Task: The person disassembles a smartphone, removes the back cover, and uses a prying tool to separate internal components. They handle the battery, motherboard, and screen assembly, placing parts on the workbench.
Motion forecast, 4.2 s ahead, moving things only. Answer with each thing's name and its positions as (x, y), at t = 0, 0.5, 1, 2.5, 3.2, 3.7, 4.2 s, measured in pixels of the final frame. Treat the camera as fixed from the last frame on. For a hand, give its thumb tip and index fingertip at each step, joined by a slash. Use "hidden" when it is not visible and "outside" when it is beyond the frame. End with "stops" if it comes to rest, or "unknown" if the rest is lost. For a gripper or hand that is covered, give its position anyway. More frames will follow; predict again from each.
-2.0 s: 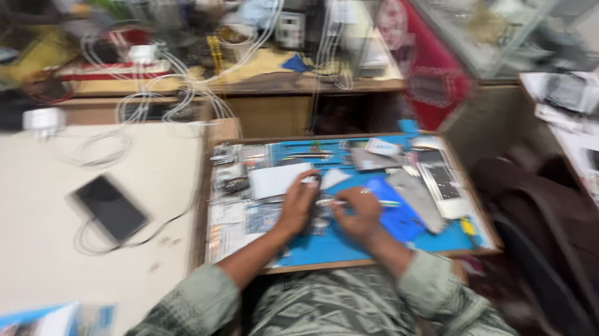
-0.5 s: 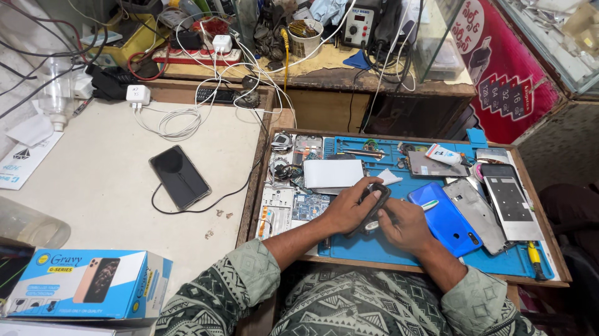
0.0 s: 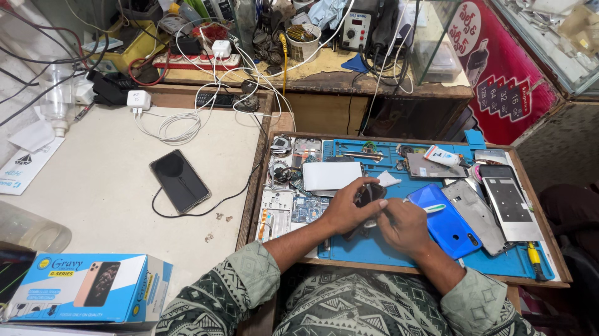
black smartphone body with exposed internals: (365, 205) (366, 205) (366, 206) (380, 203) (382, 202) (371, 210) (370, 211)
green and white toothbrush: (407, 216) (411, 211) (403, 217) (395, 222) (398, 222) (399, 216) (397, 216)
left hand: (384, 205)/(378, 181) (382, 204)/(373, 178) (375, 192)/(369, 172) (371, 187)/(370, 166) (367, 180)/(367, 162) (381, 193)/(381, 177) (384, 196)/(383, 180)
right hand: (379, 210)/(381, 208) (390, 204)/(394, 192) (353, 250)/(385, 183) (359, 237)/(404, 177) (358, 238)/(405, 178) (354, 243)/(387, 180) (353, 242)/(386, 179)

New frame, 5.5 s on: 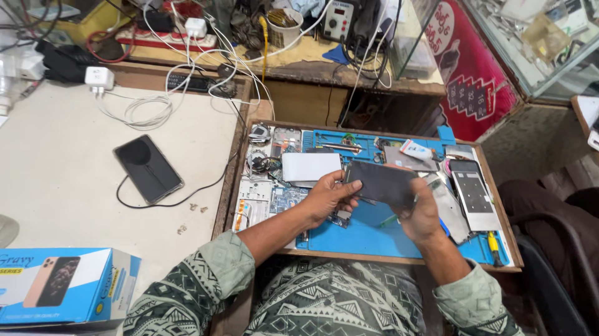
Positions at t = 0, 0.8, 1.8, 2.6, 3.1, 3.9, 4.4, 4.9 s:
black smartphone body with exposed internals: (380, 186) (370, 192) (365, 188) (362, 193) (363, 188) (367, 202) stops
phone screen assembly: (380, 182) (369, 189) (366, 182) (364, 183) (365, 182) (364, 191) stops
green and white toothbrush: (395, 217) (400, 194) (390, 187) (385, 184) (390, 194) (391, 205) (398, 209) (395, 212)
left hand: (359, 184)/(358, 184) (371, 222)/(367, 181) (351, 191)/(368, 182) (348, 185)/(371, 191) (353, 191)/(366, 187) (356, 191)/(367, 195) (358, 198)/(364, 189) (355, 196)/(364, 188)
right hand: (425, 181)/(393, 174) (378, 191)/(378, 170) (357, 189)/(367, 165) (359, 189)/(368, 170) (359, 193)/(380, 168) (353, 216)/(379, 186) (368, 212)/(368, 195) (376, 211)/(373, 199)

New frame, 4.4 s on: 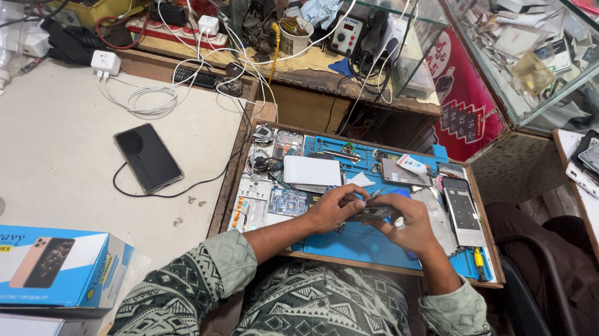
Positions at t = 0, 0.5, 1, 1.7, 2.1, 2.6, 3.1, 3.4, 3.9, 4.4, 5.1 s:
green and white toothbrush: (400, 221) (396, 223) (395, 231) (395, 231) (396, 228) (396, 226) (394, 225) (394, 225) (391, 227) (395, 223) (376, 218)
left hand: (362, 206)/(367, 199) (360, 204)/(367, 198) (354, 203)/(366, 192) (346, 200)/(366, 188) (353, 200)/(368, 192) (367, 214)/(371, 204) (369, 208)/(365, 207) (367, 203)/(364, 206) (369, 224)/(366, 201) (362, 231)/(362, 198) (352, 221)/(355, 192)
right hand: (370, 221)/(372, 205) (378, 221)/(377, 209) (378, 221)/(377, 210) (374, 224)/(375, 215) (374, 222)/(373, 213) (371, 222)/(377, 214) (369, 223)/(376, 213) (370, 225)/(377, 214) (371, 224)/(377, 211) (372, 221)/(383, 203) (366, 225)/(372, 182)

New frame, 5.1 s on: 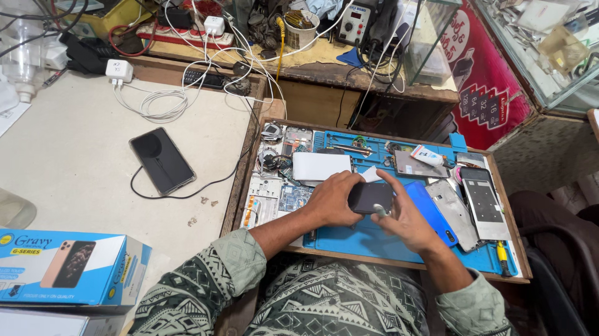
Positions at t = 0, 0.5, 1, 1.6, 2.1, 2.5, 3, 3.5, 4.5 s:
black smartphone body with exposed internals: (370, 200) (365, 194) (367, 194) (369, 193) (368, 194) (365, 193) (366, 192) (364, 192) (360, 183)
phone screen assembly: (370, 197) (366, 192) (368, 191) (369, 190) (368, 192) (365, 190) (366, 189) (365, 189) (361, 180)
green and white toothbrush: (382, 211) (389, 189) (390, 199) (386, 184) stops
left hand: (358, 215)/(360, 184) (363, 213)/(359, 186) (362, 211)/(362, 179) (364, 212)/(358, 185) (361, 214)/(357, 185) (359, 213)/(353, 185) (361, 213)/(351, 183) (361, 213)/(352, 183) (371, 203)/(353, 173)
right hand: (372, 219)/(377, 173) (378, 205)/(383, 178) (376, 203)/(371, 185) (378, 205)/(376, 177) (377, 207)/(374, 183) (372, 203)/(379, 191) (374, 202)/(378, 191) (373, 202)/(379, 190) (383, 191)/(379, 192)

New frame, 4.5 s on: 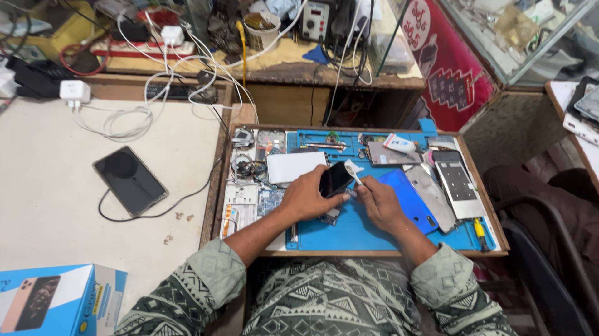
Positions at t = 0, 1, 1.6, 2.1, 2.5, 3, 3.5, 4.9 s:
black smartphone body with exposed internals: (335, 181) (315, 171) (321, 179) (337, 170) (342, 189) (344, 195) (344, 196) (337, 206)
phone screen assembly: (335, 178) (314, 168) (311, 168) (313, 168) (327, 177) (328, 174) (317, 179) (319, 182)
green and white toothbrush: (358, 180) (366, 181) (365, 191) (369, 186) (377, 188) (377, 186) (378, 183) (391, 171)
left hand: (347, 200)/(327, 171) (304, 149)/(329, 155) (322, 160)/(330, 164) (330, 166)/(327, 159) (345, 188)/(336, 169) (342, 186)/(334, 171) (325, 181)/(318, 153) (327, 190)/(323, 164)
right hand: (358, 187)/(355, 188) (363, 184)/(363, 180) (337, 209)/(348, 182) (345, 198)/(351, 180) (355, 189)/(361, 173) (359, 182)/(360, 173) (362, 183)/(360, 173) (384, 179)/(384, 153)

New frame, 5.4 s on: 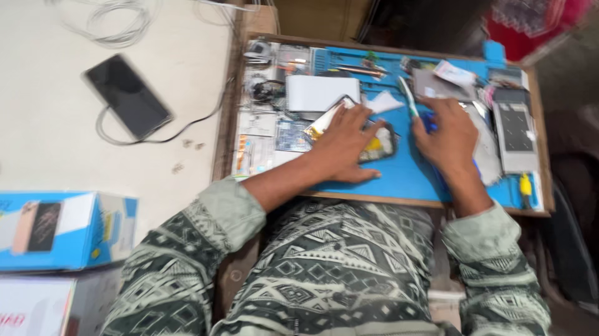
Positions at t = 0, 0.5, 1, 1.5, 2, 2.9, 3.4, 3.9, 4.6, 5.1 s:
black smartphone body with exposed internals: (374, 144) (363, 145) (357, 142) (352, 139) (347, 137) (347, 137) (347, 137) (347, 137) (347, 137) (358, 137)
phone screen assembly: (328, 119) (320, 120) (318, 118) stops
green and white toothbrush: (413, 107) (386, 135) (380, 122) stops
blue-handled tweezers: hidden hidden hidden hidden hidden outside outside outside (423, 109) (431, 107)
left hand: (377, 175)/(378, 122) (363, 168)/(372, 124) (378, 147)/(381, 125) (360, 136)/(367, 122) (241, 81)/(235, 48) outside outside outside (415, 124)/(400, 104) (358, 161)/(363, 117)
right hand: (417, 119)/(422, 101) (380, 144)/(382, 133) (270, 173)/(245, 158) (226, 191)/(203, 174) (373, 160)/(373, 143) (387, 173)/(386, 155) (388, 172)/(386, 155) (388, 169)/(387, 154) (397, 129)/(393, 119) (423, 111)/(429, 91)

